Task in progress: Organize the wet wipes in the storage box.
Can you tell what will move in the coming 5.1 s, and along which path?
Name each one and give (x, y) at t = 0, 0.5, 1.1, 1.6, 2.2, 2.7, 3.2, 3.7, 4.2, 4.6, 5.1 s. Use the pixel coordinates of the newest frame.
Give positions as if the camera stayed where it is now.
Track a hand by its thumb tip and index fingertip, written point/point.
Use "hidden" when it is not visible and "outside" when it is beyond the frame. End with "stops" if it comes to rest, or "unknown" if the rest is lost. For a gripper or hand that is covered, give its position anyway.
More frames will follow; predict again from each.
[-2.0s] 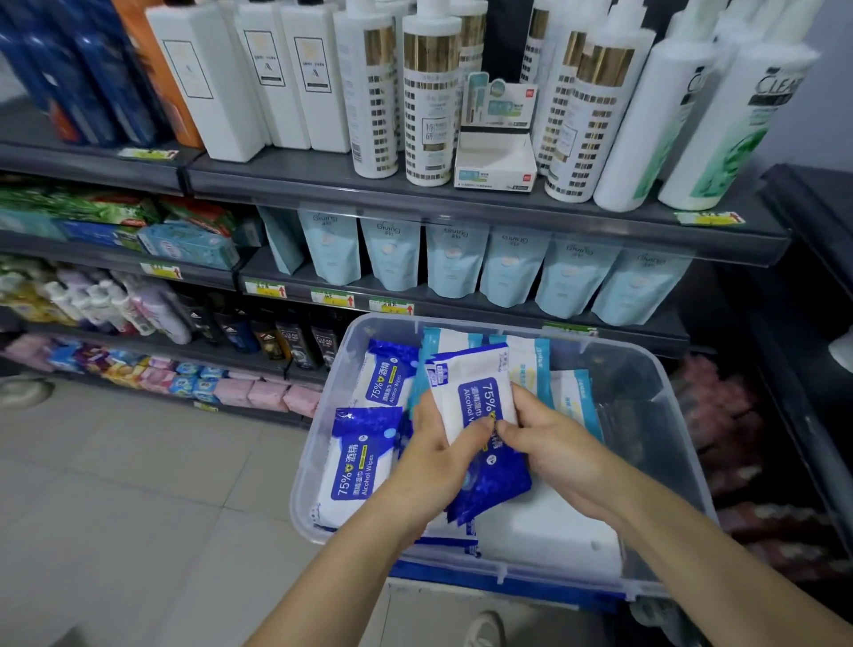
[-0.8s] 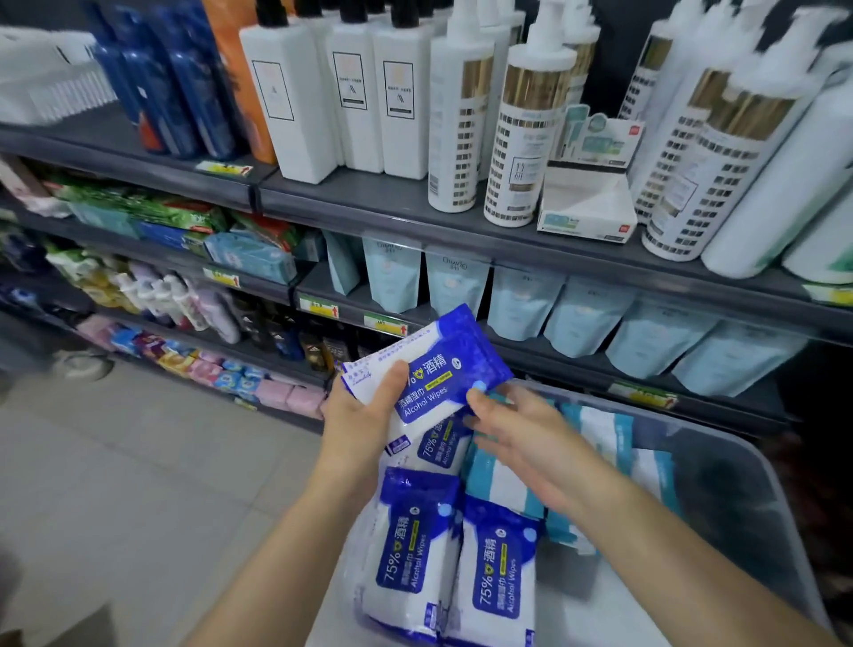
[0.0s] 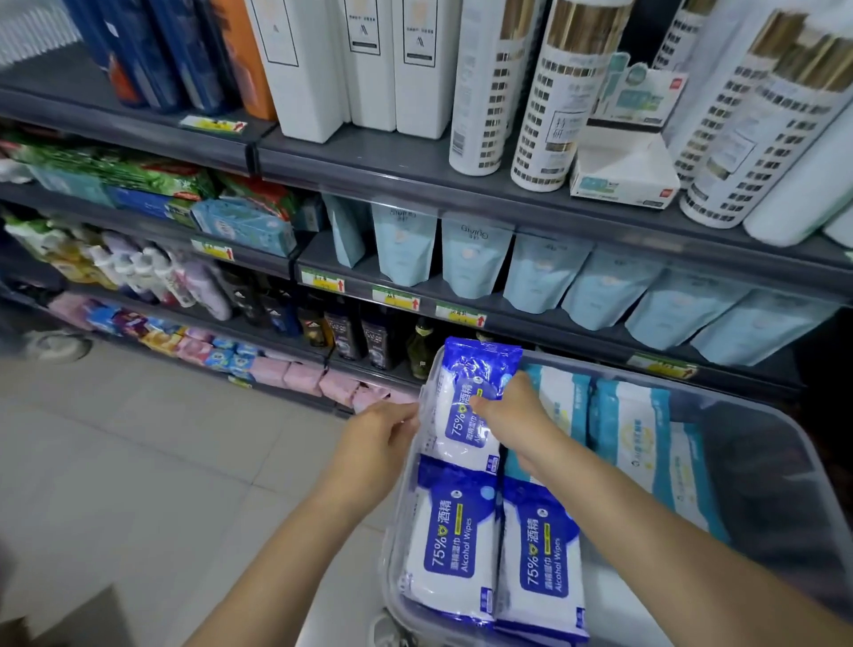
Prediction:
left hand: (413, 417)/(426, 416) (431, 421)/(432, 402) (441, 436)/(428, 384) (467, 574)/(456, 541) (476, 573)/(499, 509) (465, 579)/(485, 519) (563, 506)/(558, 461) (622, 464)/(636, 412) (640, 473)/(658, 421) (607, 492)/(623, 441) (643, 471)/(652, 419)
right hand: (468, 392)/(488, 385) (469, 403)/(513, 373) (486, 413)/(507, 355) (464, 453)/(465, 394) (548, 587)/(526, 506) (563, 601)/(557, 594) (671, 507)/(655, 481) (698, 473)/(708, 454) (684, 468)/(683, 463) (660, 463)/(666, 466) (701, 463)/(701, 457)

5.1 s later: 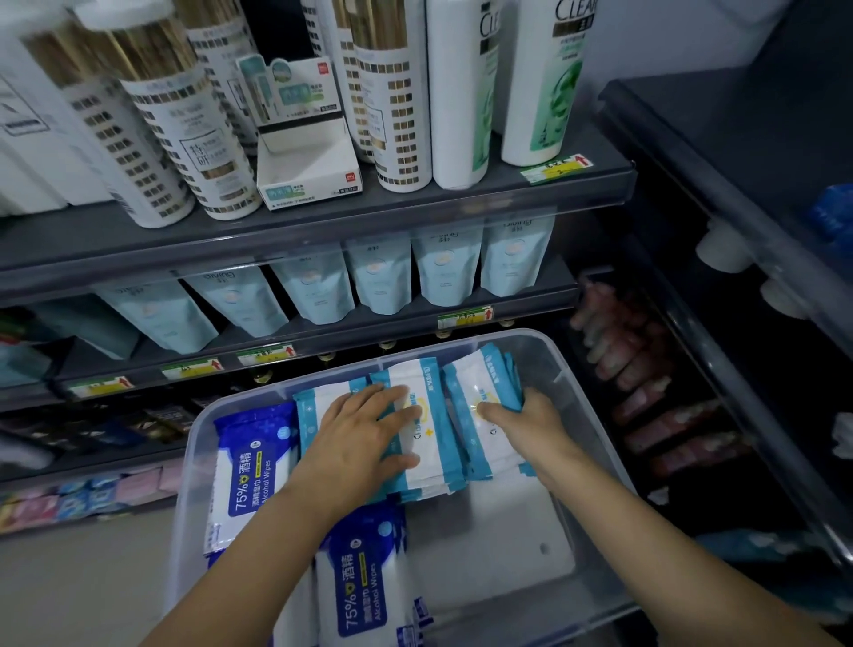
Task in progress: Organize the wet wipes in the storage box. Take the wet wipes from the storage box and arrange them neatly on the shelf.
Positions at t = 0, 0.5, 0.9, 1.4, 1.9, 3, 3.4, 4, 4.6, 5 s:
stack of teal and white wet wipes packs: (488, 410) (413, 385) (311, 412) (298, 423) (302, 423) outside hidden hidden hidden hidden
stack of teal and white wet wipes packs: (421, 427) (421, 427) (418, 428) (413, 427) (408, 427) outside hidden hidden hidden hidden
left hand: (421, 445)/(422, 389) (399, 364)/(414, 355) (287, 388)/(294, 389) (275, 396)/(277, 405) (279, 395)/(281, 399) outside unknown
right hand: (480, 406)/(486, 397) (403, 385)/(406, 358) (410, 407)/(427, 405) (384, 422)/(409, 412) (378, 423)/(402, 408) outside unknown

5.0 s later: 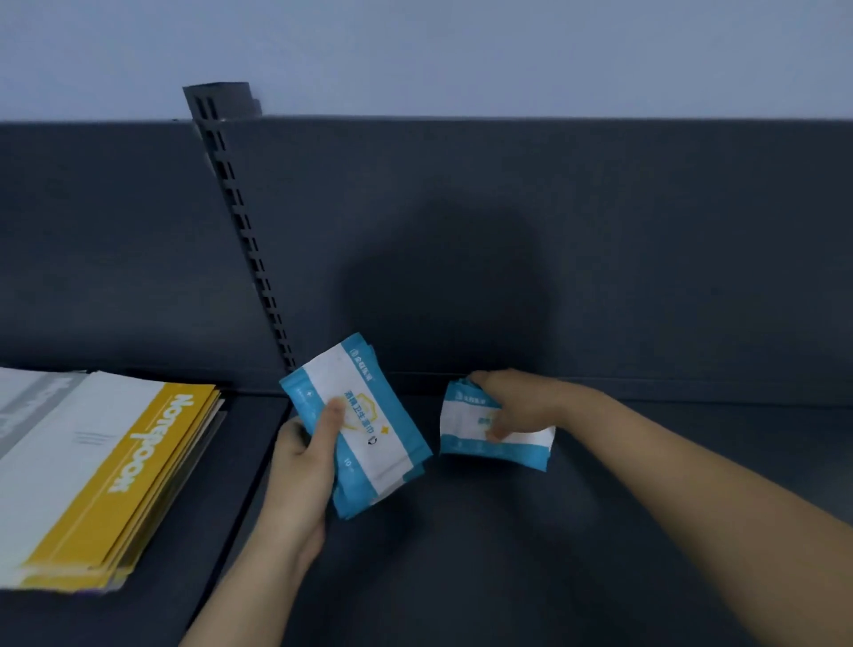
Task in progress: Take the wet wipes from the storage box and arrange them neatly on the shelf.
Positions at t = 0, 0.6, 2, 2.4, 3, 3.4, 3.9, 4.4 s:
stack of teal and white wet wipes packs: (357, 424) (416, 479) (525, 527) (527, 576) (534, 607) (526, 584) hidden hidden
stack of teal and white wet wipes packs: (496, 426) (498, 445) (501, 424) (501, 424) (501, 424) (501, 424) hidden hidden
left hand: (340, 398)/(346, 405) (380, 446)/(375, 451) (479, 509)/(404, 426) (491, 539)/(477, 487) (473, 546)/(428, 471) outside/(251, 598) unknown
right hand: (485, 436)/(465, 381) (487, 464)/(466, 376) (516, 532)/(515, 455) (510, 557)/(515, 449) (487, 535)/(483, 451) (296, 627)/(272, 574) outside unknown

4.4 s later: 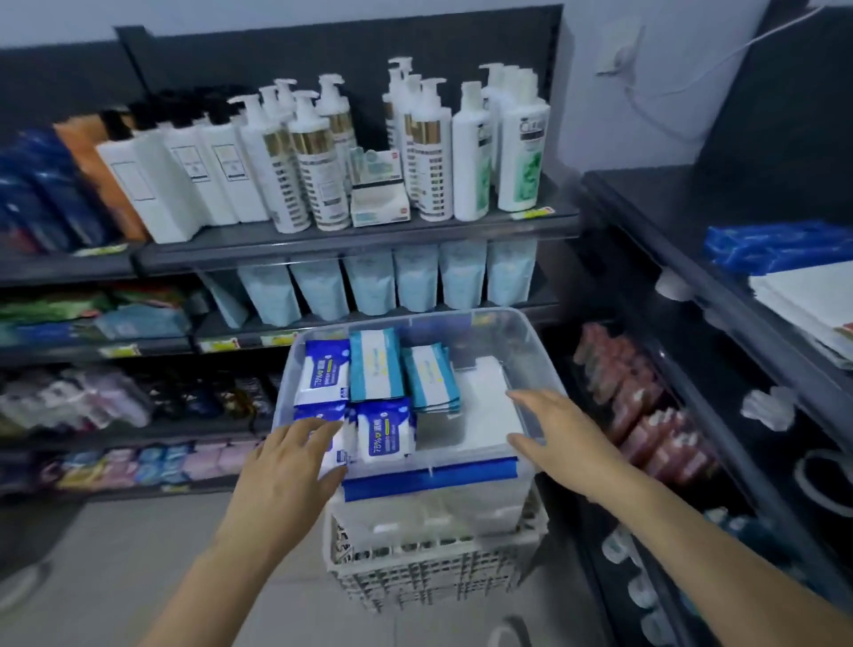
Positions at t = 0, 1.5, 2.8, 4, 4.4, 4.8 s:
stack of teal and white wet wipes packs: (431, 376) (427, 374) (352, 323) (375, 314) (509, 399) outside
stack of teal and white wet wipes packs: hidden hidden (437, 393) (471, 359) (610, 511) outside
left hand: (333, 493)/(331, 440) (371, 382)/(363, 353) (338, 316)/(329, 316) (367, 302)/(360, 301) (506, 377)/(500, 372) outside
right hand: (504, 428)/(503, 381) (413, 380)/(437, 368) (436, 366)/(458, 368) (463, 357)/(477, 337) (601, 497)/(631, 484) unknown

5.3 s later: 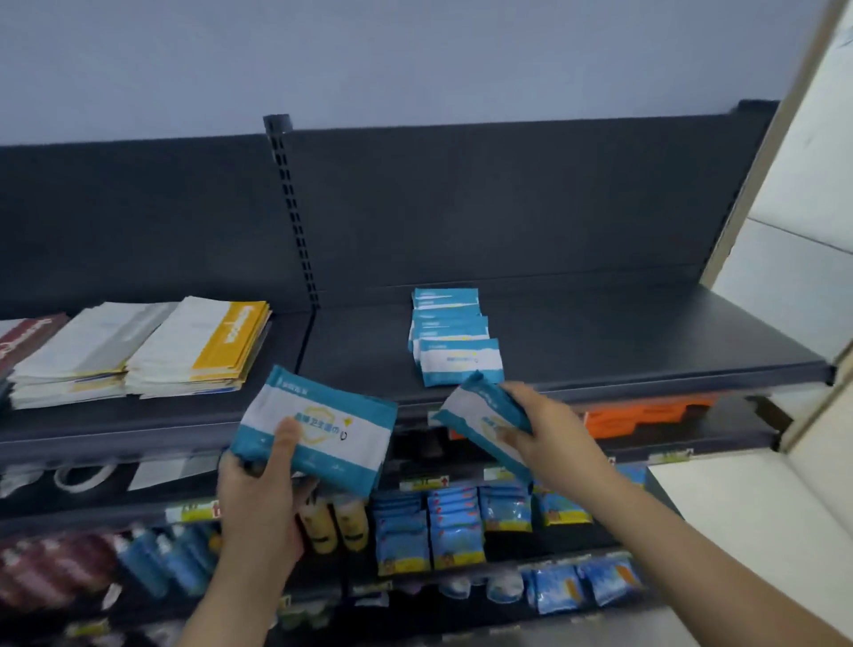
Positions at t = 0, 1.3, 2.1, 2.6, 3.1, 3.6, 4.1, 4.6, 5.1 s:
stack of teal and white wet wipes packs: (316, 430) (392, 291) (532, 290) (515, 296) (519, 288) hidden hidden hidden hidden
stack of teal and white wet wipes packs: (485, 423) (449, 387) (457, 383) (457, 383) (457, 383) hidden hidden hidden hidden
left hand: (291, 421)/(277, 418) (378, 300)/(365, 302) (474, 332)/(457, 319) (468, 332)/(453, 330) (414, 361)/(410, 358) outside unknown
right hand: (493, 425)/(487, 386) (450, 365)/(441, 334) (535, 301)/(547, 281) (521, 303)/(523, 276) (454, 307)/(441, 291) (31, 576)/(8, 578) outside outside outside

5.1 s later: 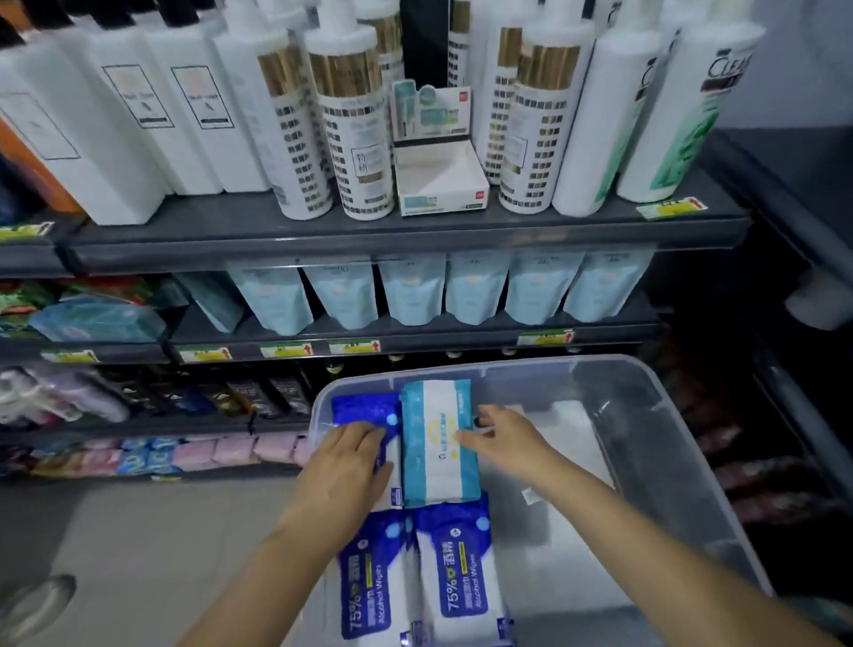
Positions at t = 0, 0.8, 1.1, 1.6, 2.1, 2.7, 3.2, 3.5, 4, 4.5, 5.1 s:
stack of teal and white wet wipes packs: (439, 442) (454, 419) (430, 384) (358, 426) (353, 434) (381, 434) (472, 414) (613, 487) hidden hidden hidden
stack of teal and white wet wipes packs: hidden hidden (452, 442) (452, 442) (430, 422) (508, 418) (794, 552) hidden hidden hidden hidden
left hand: (382, 491)/(375, 446) (400, 411)/(381, 379) (411, 365)/(422, 364) (339, 402)/(342, 413) (335, 411)/(340, 420) (365, 413)/(366, 413) (464, 377)/(462, 383) (610, 432)/(610, 442) unknown
right hand: (454, 432)/(460, 414) (449, 418)/(465, 386) (444, 385)/(444, 344) (444, 433)/(443, 431) (425, 447)/(447, 424) (463, 433)/(484, 403) (597, 445)/(619, 416) (791, 634)/outside unknown

